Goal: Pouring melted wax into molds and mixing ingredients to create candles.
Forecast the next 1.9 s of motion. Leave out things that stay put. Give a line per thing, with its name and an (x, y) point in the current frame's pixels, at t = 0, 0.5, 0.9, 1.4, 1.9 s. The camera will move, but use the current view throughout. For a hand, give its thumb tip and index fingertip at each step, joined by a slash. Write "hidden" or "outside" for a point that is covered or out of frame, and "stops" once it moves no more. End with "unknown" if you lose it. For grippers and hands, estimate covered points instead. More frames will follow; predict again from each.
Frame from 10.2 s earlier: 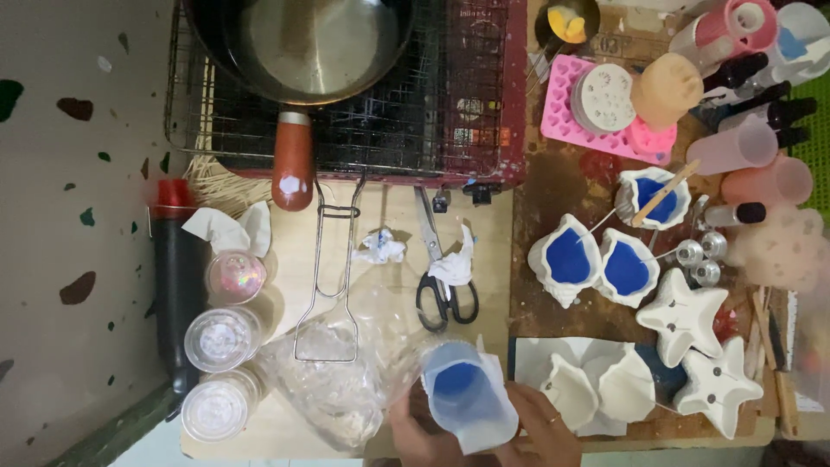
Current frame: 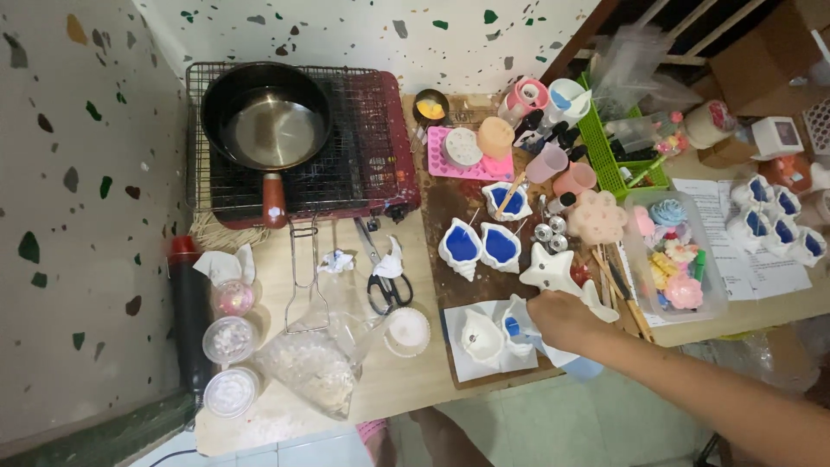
translucent plastic pouring pitcher: (560, 350) (557, 346) (545, 361) (508, 325) (409, 298)
white paper tissue sheet: (558, 350) (555, 346) (552, 360) (535, 337) (423, 304)
white paper cup: (407, 332) (407, 332) (407, 332) (400, 317) hidden
right hand: (553, 322)/(548, 322) (551, 316)/(548, 316) (563, 358)/(564, 345) (539, 350)/(543, 341) (433, 316)/(442, 312)

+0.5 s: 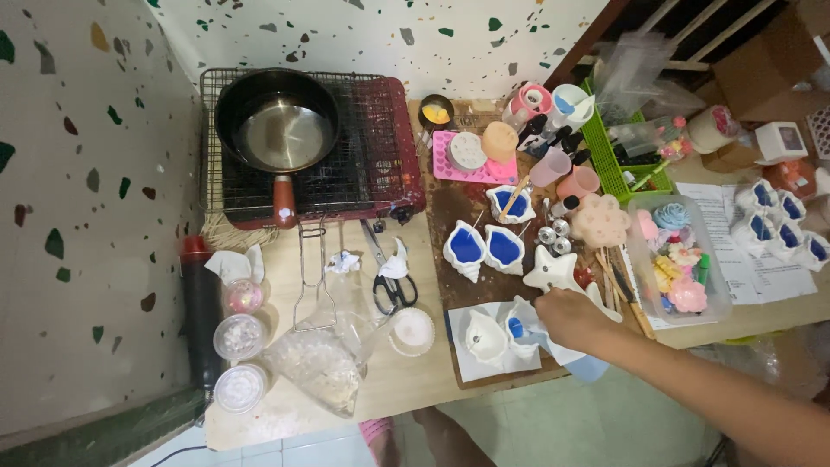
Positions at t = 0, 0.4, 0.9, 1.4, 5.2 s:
translucent plastic pouring pitcher: (565, 350) (558, 368) (522, 332) (423, 305) (382, 280)
white paper tissue sheet: (564, 350) (566, 367) (551, 345) (438, 311) (431, 197)
right hand: (559, 320)/(556, 321) (572, 363)/(574, 350) (548, 355)/(552, 346) (442, 320)/(451, 316) (582, 321)/(582, 314)

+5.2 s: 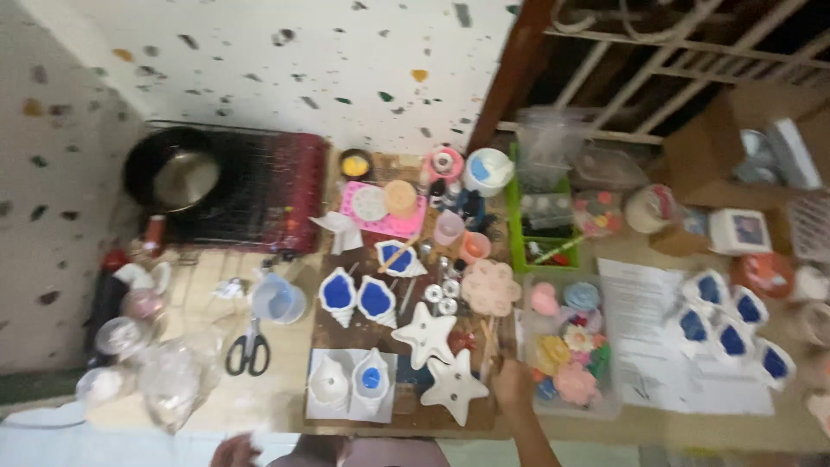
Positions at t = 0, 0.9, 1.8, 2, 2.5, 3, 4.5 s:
wooden wick-holder stick: hidden (363, 274) (316, 253) (313, 251) (320, 247) stops
left hand: (264, 446)/(269, 441) (369, 260)/(368, 244) (353, 260)/(355, 247) (353, 260)/(355, 247) (342, 250)/(343, 240) (318, 291)/(322, 283) (405, 268)/(406, 253)
right hand: (496, 365)/(500, 359) (399, 315)/(404, 305) (357, 286)/(358, 280) (356, 284)/(361, 276) (489, 373)/(495, 367) (494, 366)/(504, 364) (439, 316)/(438, 312)

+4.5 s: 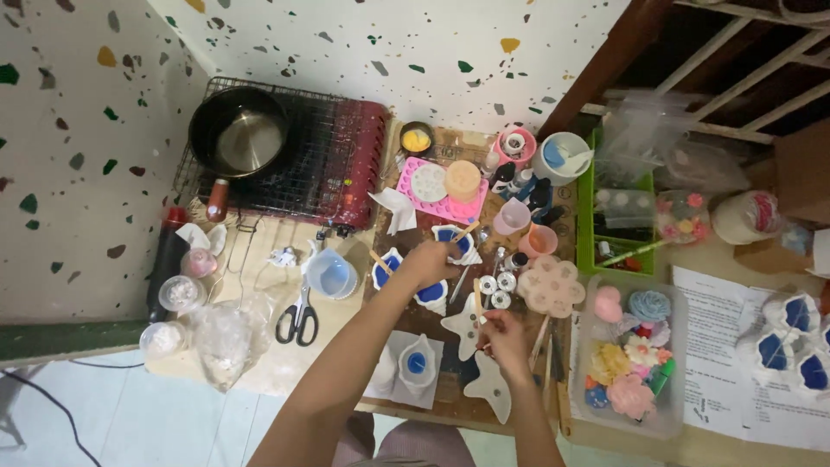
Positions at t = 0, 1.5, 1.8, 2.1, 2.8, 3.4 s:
wooden wick-holder stick: (477, 301) (441, 281) (437, 280) (438, 280) (438, 283) (434, 285)
left hand: (456, 272)/(457, 255) (432, 277)/(433, 267) (433, 275)/(433, 271) (431, 276)/(432, 271) (434, 263)/(428, 259) (331, 347)/(332, 332)
right hand: (486, 322)/(484, 318) (451, 296)/(449, 289) (447, 292)/(445, 284) (446, 287)/(445, 280) (456, 288)/(454, 278) (542, 381)/(543, 376)

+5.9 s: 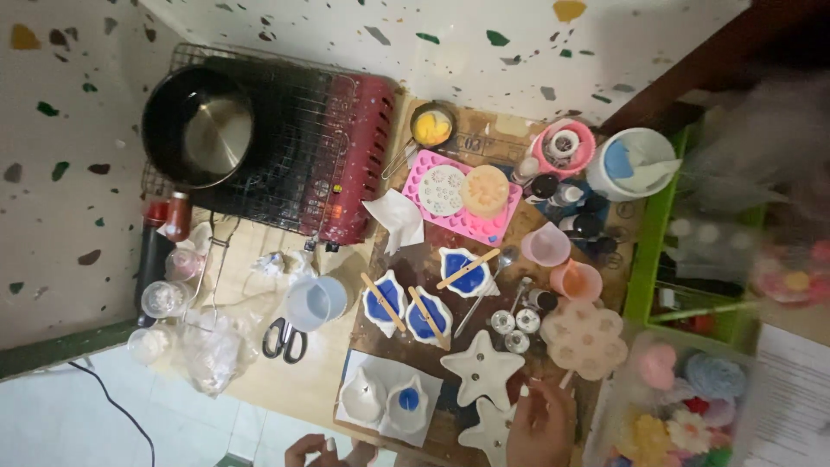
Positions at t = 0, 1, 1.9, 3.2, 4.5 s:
left hand: (327, 438)/(315, 442) (287, 456)/(268, 433) (287, 429)/(283, 413) (327, 432)/(296, 405) outside/(253, 461)
right hand: (524, 396)/(535, 383) (687, 455)/(688, 446) (504, 378)/(507, 367) (493, 361)/(494, 353) (509, 381)/(507, 369)

